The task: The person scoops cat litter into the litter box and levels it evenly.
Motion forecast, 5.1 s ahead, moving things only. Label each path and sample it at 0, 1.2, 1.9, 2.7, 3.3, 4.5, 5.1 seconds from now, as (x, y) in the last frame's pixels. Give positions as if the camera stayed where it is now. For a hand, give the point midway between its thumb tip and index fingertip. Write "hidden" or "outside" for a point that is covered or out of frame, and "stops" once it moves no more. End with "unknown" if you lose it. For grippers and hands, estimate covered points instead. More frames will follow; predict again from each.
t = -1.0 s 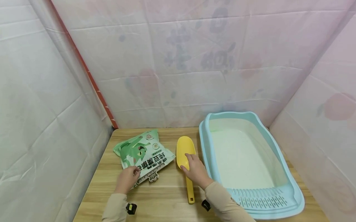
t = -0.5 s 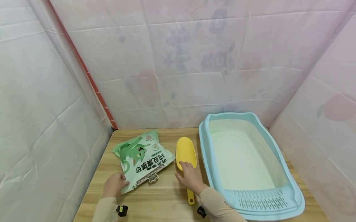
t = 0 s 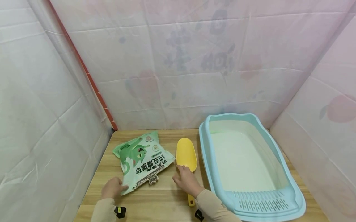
long bag sealing clip: (151, 176) (151, 176) (151, 176) (151, 178) (151, 178) (154, 186) (154, 190)
right hand: (180, 174) (168, 186) (161, 185) (160, 182) (160, 183) (163, 191) (163, 197)

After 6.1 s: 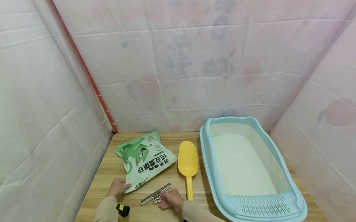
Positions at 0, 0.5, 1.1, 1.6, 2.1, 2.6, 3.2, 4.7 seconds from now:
left hand: (133, 187) (133, 188) (133, 188) (133, 188) (130, 187) (133, 184) (144, 179) (159, 182)
right hand: (165, 202) (163, 206) (162, 211) (162, 212) (165, 206) (167, 196) (166, 188) (165, 177)

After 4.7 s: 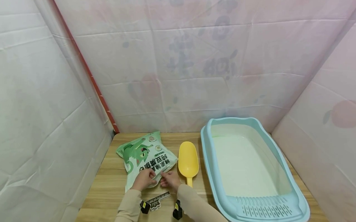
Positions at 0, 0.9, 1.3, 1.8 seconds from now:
left hand: (160, 183) (158, 181) (156, 180) (154, 175)
right hand: (165, 178) (168, 183) stops

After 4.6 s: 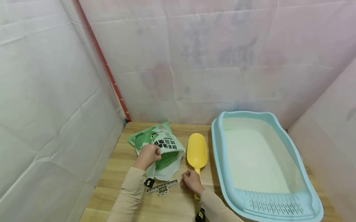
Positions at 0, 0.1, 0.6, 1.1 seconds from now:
right hand: (188, 179) (189, 179) (197, 180) (203, 182)

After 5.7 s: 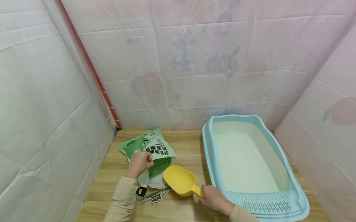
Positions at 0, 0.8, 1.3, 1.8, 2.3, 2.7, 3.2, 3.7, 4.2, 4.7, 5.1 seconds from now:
yellow plastic scoop: (184, 183) (182, 183) (177, 180) (171, 177) (169, 175) (168, 175) (168, 175) (168, 176) (168, 175) (169, 175) (171, 175)
right hand: (207, 202) (203, 197) (197, 193) (188, 191) (186, 191) (185, 191) (187, 193) (188, 193) (188, 192) (191, 191) (195, 191)

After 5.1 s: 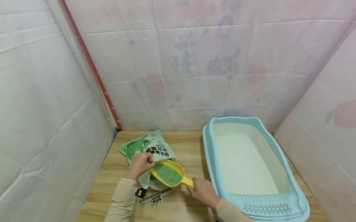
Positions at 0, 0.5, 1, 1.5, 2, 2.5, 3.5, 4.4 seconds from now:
yellow plastic scoop: (172, 176) (176, 177) (182, 178) (192, 176) (200, 169) (209, 159) (234, 146) (240, 145)
right hand: (196, 192) (203, 193) (212, 192) (222, 188) (231, 182) (241, 176) (264, 165) (269, 162)

